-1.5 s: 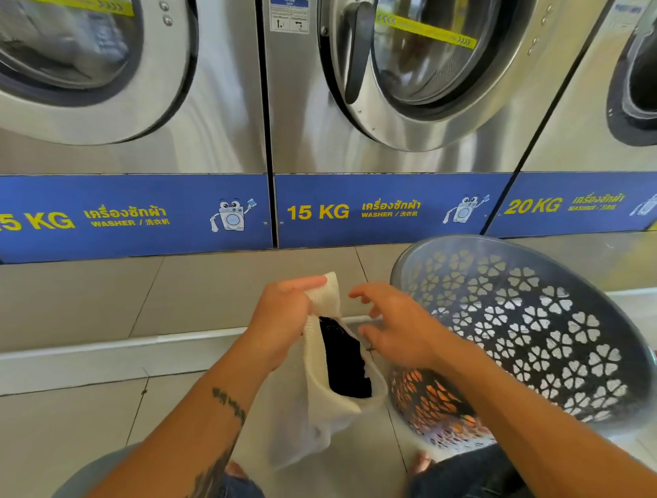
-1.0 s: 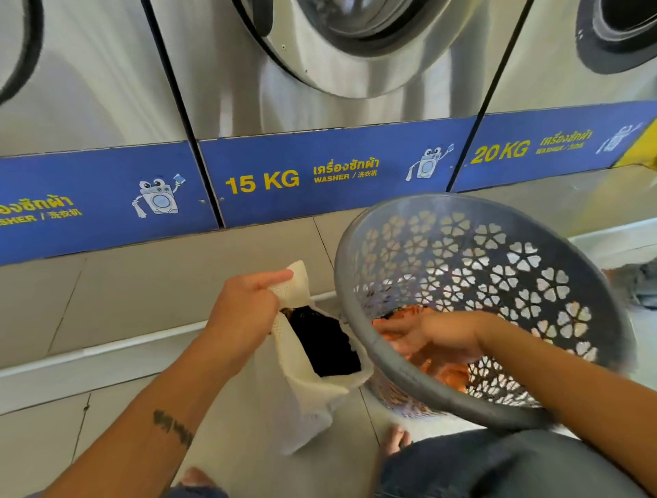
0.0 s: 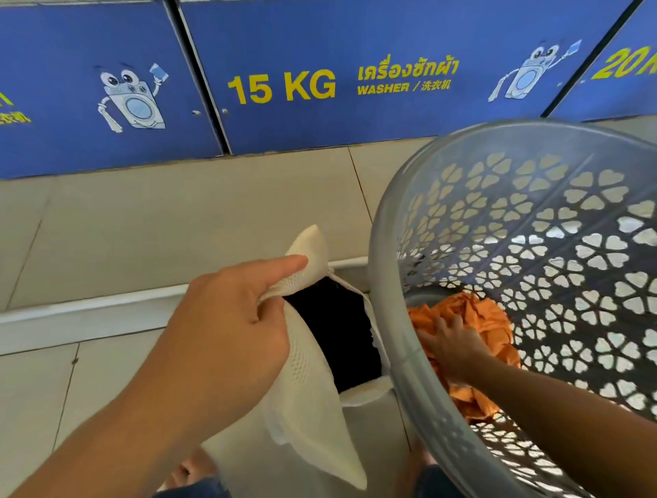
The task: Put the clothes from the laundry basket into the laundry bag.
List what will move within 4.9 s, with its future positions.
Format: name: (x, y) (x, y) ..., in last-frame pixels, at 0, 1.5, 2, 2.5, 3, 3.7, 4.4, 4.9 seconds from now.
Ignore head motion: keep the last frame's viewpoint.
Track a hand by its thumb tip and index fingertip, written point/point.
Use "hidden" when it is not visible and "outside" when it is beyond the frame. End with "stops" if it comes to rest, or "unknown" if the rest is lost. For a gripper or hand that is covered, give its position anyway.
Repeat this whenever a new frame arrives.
white mesh laundry bag: (313, 385) outside outside outside outside outside outside outside
orange garment: (467, 349) hidden outside outside outside outside outside outside
right hand: (440, 369)/(413, 324) (178, 427)/(180, 349) (219, 479)/(221, 398) (205, 472)/(275, 359) outside (188, 495)/(213, 381) (184, 444)/(195, 430) (180, 494)/(213, 432)

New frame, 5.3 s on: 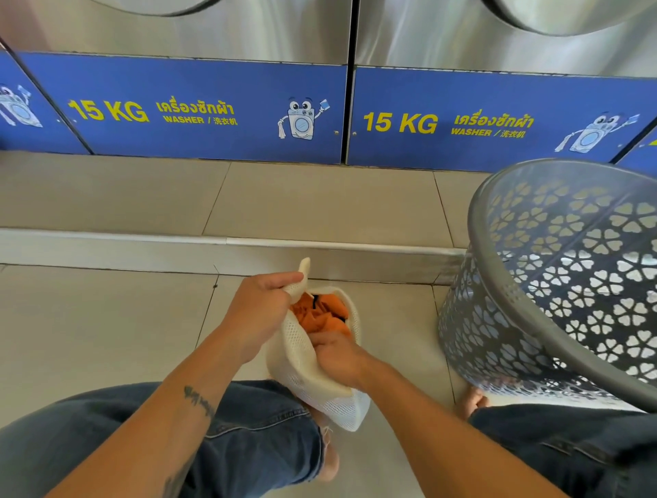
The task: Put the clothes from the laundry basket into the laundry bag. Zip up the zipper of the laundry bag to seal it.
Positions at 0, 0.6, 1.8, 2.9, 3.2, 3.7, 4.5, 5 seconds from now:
white mesh laundry bag: (313, 375) (316, 365) (318, 374) (338, 408) (313, 405) (313, 408) (318, 436) (322, 443)
orange garment: (323, 318) (313, 307) (336, 315) (339, 361) (316, 362) (321, 366) (337, 398) (341, 409)
left hand: (289, 297)/(309, 271) (294, 286)/(312, 264) (289, 297)/(309, 271) (273, 330)/(288, 293) (244, 339)/(254, 294) (282, 334)/(273, 290) (292, 332)/(308, 337) (317, 333)/(319, 333)
right hand: (307, 346)/(287, 346) (316, 324)/(304, 287) (295, 334)/(282, 319) (380, 334)/(385, 341) (373, 326)/(370, 338) (349, 343)/(340, 316) (345, 326)/(329, 320) (334, 345)/(330, 345)

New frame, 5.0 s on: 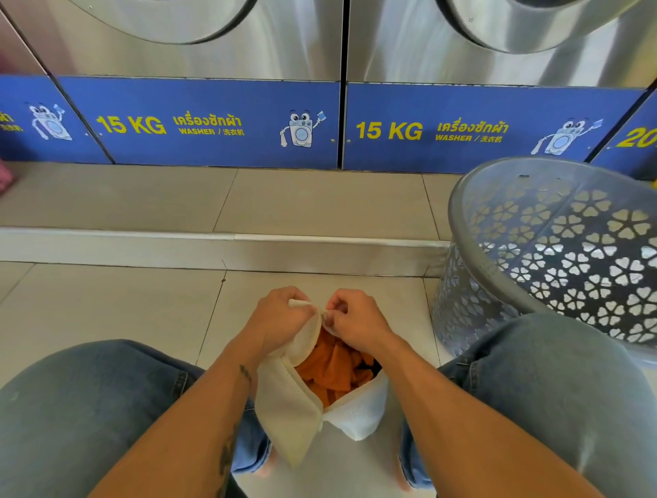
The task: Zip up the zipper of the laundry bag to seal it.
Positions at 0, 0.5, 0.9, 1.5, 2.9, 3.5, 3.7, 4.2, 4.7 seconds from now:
white mesh laundry bag: (318, 395) (311, 397) (298, 367) (306, 362) (307, 350) (301, 349) (302, 342) (309, 354) (299, 359)
orange garment: (335, 368) (332, 370) (330, 350) (313, 351) hidden hidden hidden hidden hidden
left hand: (314, 304)/(315, 304) (296, 301)/(307, 299) (260, 286)/(263, 276) (302, 297)/(259, 290) (307, 298)/(306, 309) (290, 307)/(301, 305) (292, 331)/(293, 318) (318, 333)/(327, 338) (302, 314)/(304, 327)
right hand: (328, 315)/(325, 315) (325, 322)/(319, 322) (339, 324)/(332, 325) (332, 332)/(324, 331) (328, 338)/(321, 340) (325, 343)/(317, 344) (319, 320)/(315, 323) (332, 327)/(322, 326) (318, 337)/(311, 337)

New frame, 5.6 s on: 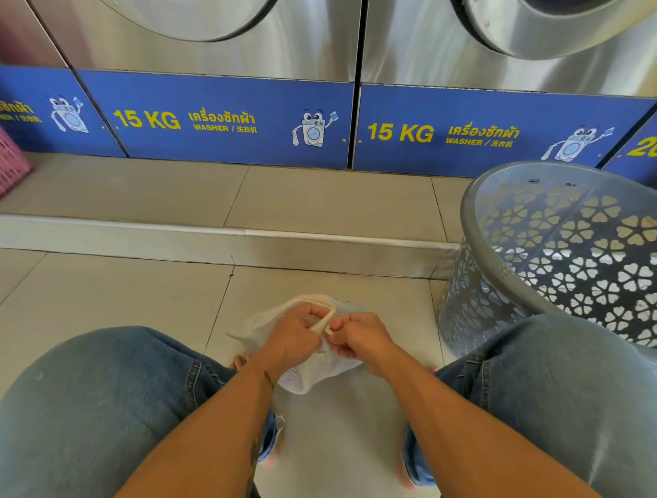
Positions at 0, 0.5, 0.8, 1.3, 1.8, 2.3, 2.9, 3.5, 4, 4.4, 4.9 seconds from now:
left hand: (322, 346)/(331, 318) (330, 347)/(331, 316) (328, 348)/(328, 321) (326, 352)/(328, 322) (329, 356)/(332, 322) (332, 350)/(332, 312) (329, 351)/(328, 308) (327, 348)/(324, 308) (326, 327)/(327, 321) (332, 333)/(327, 320) (322, 328)/(319, 331)
right hand: (334, 345)/(331, 334) (332, 341)/(334, 338) (337, 343)/(336, 340) (337, 346)/(333, 343) (340, 341)/(329, 338) (343, 344)/(343, 329) (339, 340)/(343, 331) (326, 334)/(332, 337) (331, 348)/(324, 346) (338, 351)/(332, 353) (342, 345)/(333, 345)

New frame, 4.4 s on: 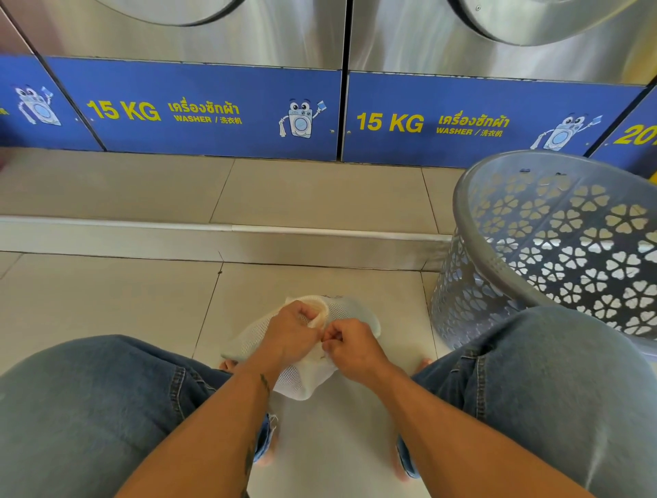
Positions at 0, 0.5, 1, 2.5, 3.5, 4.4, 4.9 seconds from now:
white mesh laundry bag: (306, 349) (305, 347) (306, 347) (306, 345) (306, 334) (305, 338) (301, 344)
left hand: (324, 331)/(319, 317) (314, 326)/(311, 329) (320, 327)/(313, 326) (304, 316)/(308, 319) (302, 304)/(303, 311) (276, 351)/(280, 356) (296, 335)/(248, 310)
right hand: (331, 348)/(325, 351) (335, 343)/(326, 344) (332, 344)/(324, 344) (331, 350)/(313, 339) (317, 345)/(326, 356) (353, 327)/(363, 309) (333, 309)/(355, 300)

